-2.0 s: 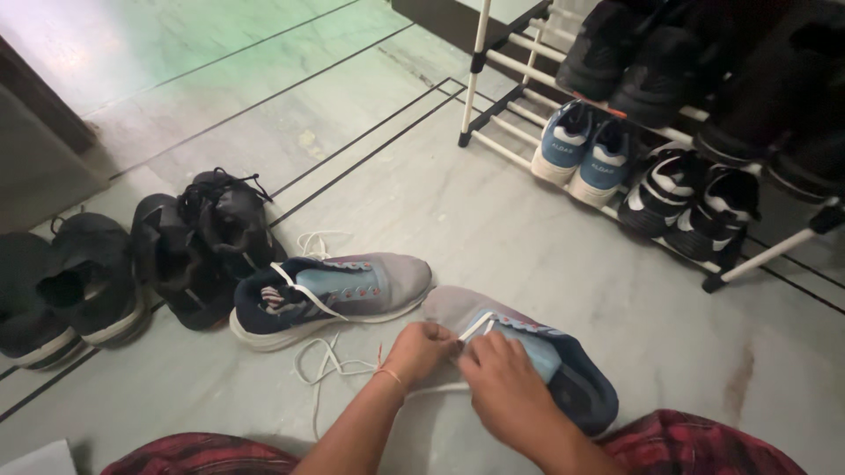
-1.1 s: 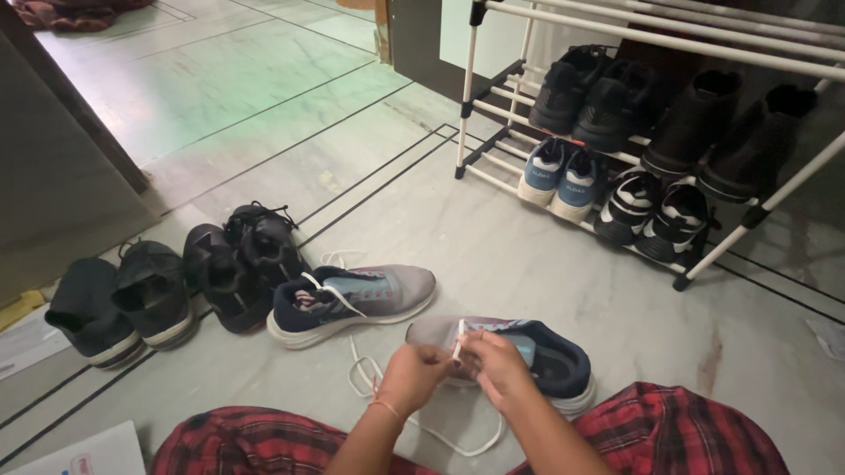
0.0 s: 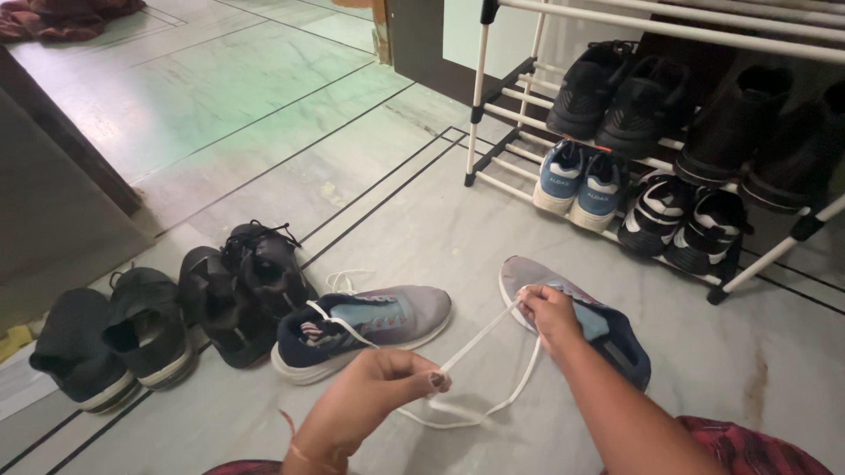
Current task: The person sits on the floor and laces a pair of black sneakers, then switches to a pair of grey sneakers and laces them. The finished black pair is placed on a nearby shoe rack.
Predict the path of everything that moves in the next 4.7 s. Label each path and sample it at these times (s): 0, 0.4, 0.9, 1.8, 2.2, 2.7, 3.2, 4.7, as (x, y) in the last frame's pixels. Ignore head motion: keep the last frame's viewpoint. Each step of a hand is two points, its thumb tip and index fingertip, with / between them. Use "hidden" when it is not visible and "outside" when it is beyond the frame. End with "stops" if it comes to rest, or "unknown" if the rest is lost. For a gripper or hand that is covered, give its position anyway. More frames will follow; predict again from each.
grey and blue sneaker: (581, 323) (581, 323) (581, 331) (581, 331) (581, 331) (581, 331) (580, 330) (549, 334)
white shoelace: (475, 343) (456, 333) (442, 341) (462, 359) (466, 365) (500, 353) (523, 331) (510, 328)
left hand: (436, 381)/(443, 389) (381, 387)/(390, 388) (433, 348)/(440, 336) (410, 343)/(416, 337) (408, 373)/(414, 367) (496, 359)/(500, 347) (510, 341)/(509, 340) (501, 344)/(496, 350)
right hand: (522, 292)/(521, 292) (522, 291)/(521, 291) (462, 343)/(440, 344) (510, 384)/(505, 380) (524, 362)/(520, 352) (519, 366)/(506, 351) (534, 306)/(558, 305) (516, 340)/(516, 333)

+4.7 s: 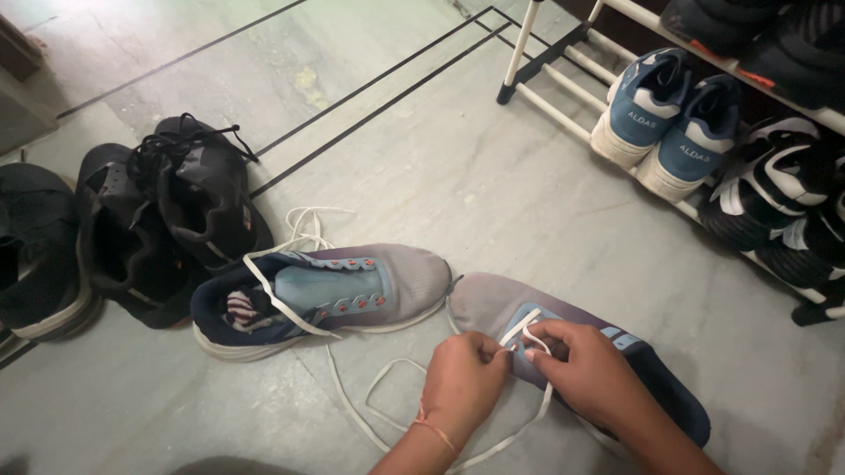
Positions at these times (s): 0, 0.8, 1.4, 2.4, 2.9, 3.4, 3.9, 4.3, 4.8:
grey and blue sneaker: (574, 354) (575, 355) (576, 356) (570, 364) (570, 367) (579, 376) (576, 373) (569, 374) (565, 374)
white shoelace: (522, 332) (521, 333) (522, 332) (518, 336) (520, 332) (559, 329) (557, 329) (524, 323) (517, 326)
left hand: (504, 353)/(496, 355) (504, 353)/(496, 357) (506, 352)/(497, 354) (498, 374)/(497, 359) (500, 359)/(499, 352) (509, 351)/(504, 353) (506, 349)/(498, 350) (498, 351)/(499, 353) (496, 356)/(501, 353)
right hand: (527, 355)/(527, 338) (526, 352)/(528, 338) (526, 352)/(529, 340) (526, 359)/(522, 342) (522, 358)/(524, 350) (651, 364)/(655, 326) (717, 341)/(745, 269) (532, 354)/(527, 337) (541, 365)/(511, 343)

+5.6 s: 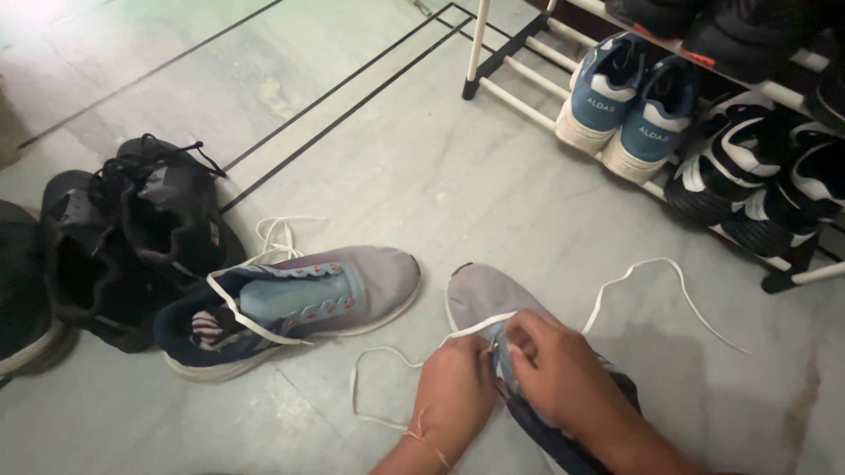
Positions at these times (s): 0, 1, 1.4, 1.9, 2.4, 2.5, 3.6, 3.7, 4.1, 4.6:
grey and blue sneaker: (541, 369) (543, 383) (542, 407) (506, 435) (508, 444) (510, 452) (484, 432) (486, 432) (479, 430) (488, 427)
white shoelace: (488, 325) (477, 328) (467, 339) (434, 337) (455, 342) (470, 349) (512, 357) (483, 349) (474, 422) (499, 397)
left hand: (486, 356)/(485, 359) (506, 363)/(487, 388) (544, 437)/(473, 396) (504, 461)/(444, 409) (452, 415)/(447, 412) (454, 412)/(449, 408) (441, 383)/(428, 382) (447, 387)/(432, 379) (434, 374)/(424, 374) (449, 385)/(436, 363)
right hand: (516, 354)/(510, 337) (505, 345)/(507, 336) (498, 348)/(500, 343) (460, 350)/(470, 350) (481, 373)/(491, 359) (509, 390)/(518, 377) (621, 365)/(618, 331) (508, 368)/(510, 344) outside/(514, 474) (536, 440)/(563, 443)

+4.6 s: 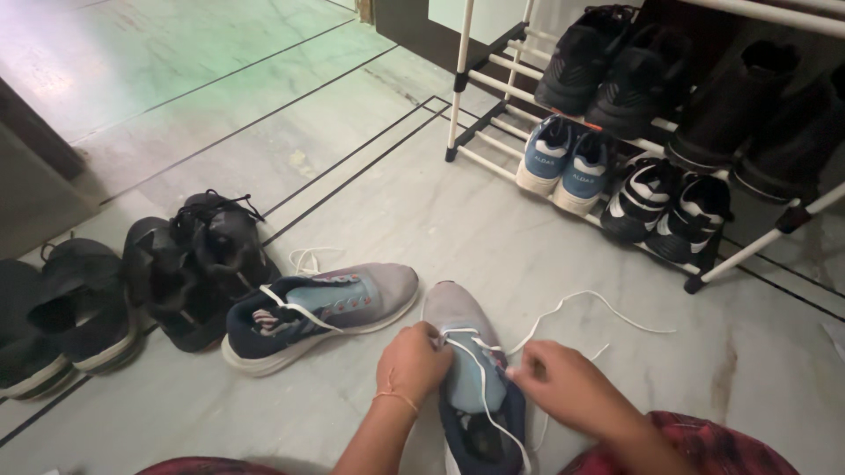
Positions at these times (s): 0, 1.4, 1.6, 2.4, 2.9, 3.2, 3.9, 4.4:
grey and blue sneaker: (475, 375) (475, 365) (475, 368) (481, 377) (509, 361) (516, 350) stops
white shoelace: (482, 351) (481, 348) (479, 346) (463, 364) (474, 340) (475, 334) (506, 316) (471, 342)
left hand: (445, 348)/(434, 337) (470, 342)/(459, 327) (465, 342)/(457, 326) (433, 361)/(437, 377) (405, 342)/(420, 353) (439, 334)/(452, 354) (455, 357)/(465, 378) (451, 341)/(467, 359)
right hand: (509, 372)/(529, 377) (498, 347)/(497, 339) (490, 349)/(496, 338) (507, 356)/(503, 314) (535, 329)/(533, 288) (509, 329)/(485, 298) (547, 283)/(541, 277) (482, 353)/(470, 341)

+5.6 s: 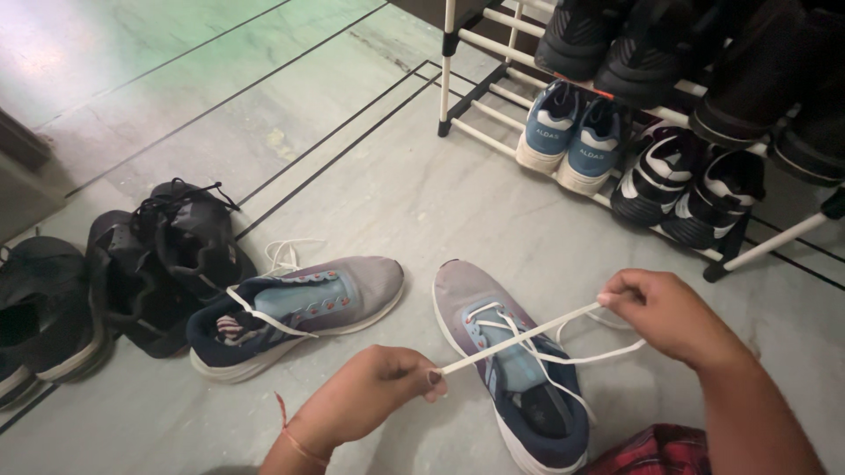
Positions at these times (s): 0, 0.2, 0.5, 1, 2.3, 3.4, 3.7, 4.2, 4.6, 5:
grey and blue sneaker: (511, 364) (511, 364) (511, 364) (511, 364) (482, 379) (479, 377) (484, 378) stops
white shoelace: (522, 338) (522, 336) (521, 331) (519, 342) (472, 373) (458, 358) (465, 364) stops
left hand: (431, 374)/(437, 393) (431, 366)/(427, 383) (464, 376)/(458, 389) (467, 348)/(436, 331) (438, 368)/(450, 358) (436, 361)/(443, 347) (442, 362)/(448, 349) stops
right hand: (599, 299)/(604, 307) (602, 303)/(609, 308) (475, 375)/(461, 352) (528, 308)/(525, 315) (463, 349)/(468, 344) (458, 353)/(465, 349) (468, 350)/(473, 346) stops

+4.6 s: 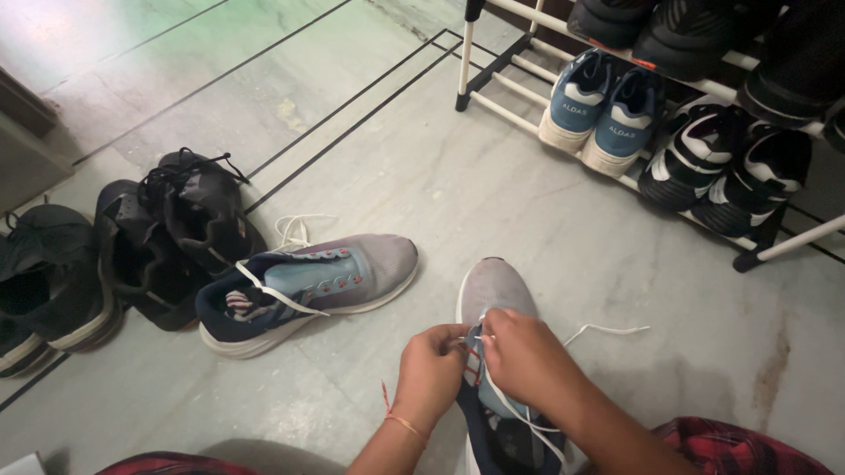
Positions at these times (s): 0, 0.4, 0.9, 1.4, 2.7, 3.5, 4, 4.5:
grey and blue sneaker: (504, 364) (506, 364) (510, 365) (511, 366) (524, 362) (530, 359) (524, 372) (514, 380)
white shoelace: (483, 348) (485, 347) (486, 339) (491, 343) (505, 326) (512, 324) (524, 328) (444, 335)
left hand: (460, 347)/(467, 332) (461, 344)/(469, 333) (466, 348)/(470, 335) (466, 354)/(477, 336) (487, 342)/(487, 325) (494, 324)/(491, 323) (476, 321)/(478, 324) (268, 316)/(270, 317)
right hand: (487, 337)/(490, 334) (489, 334)/(493, 331) (488, 336)/(491, 333) (492, 331)/(496, 328) (509, 319)/(504, 312) (513, 322)/(511, 304) (545, 368)/(578, 306) (575, 373)/(588, 312)

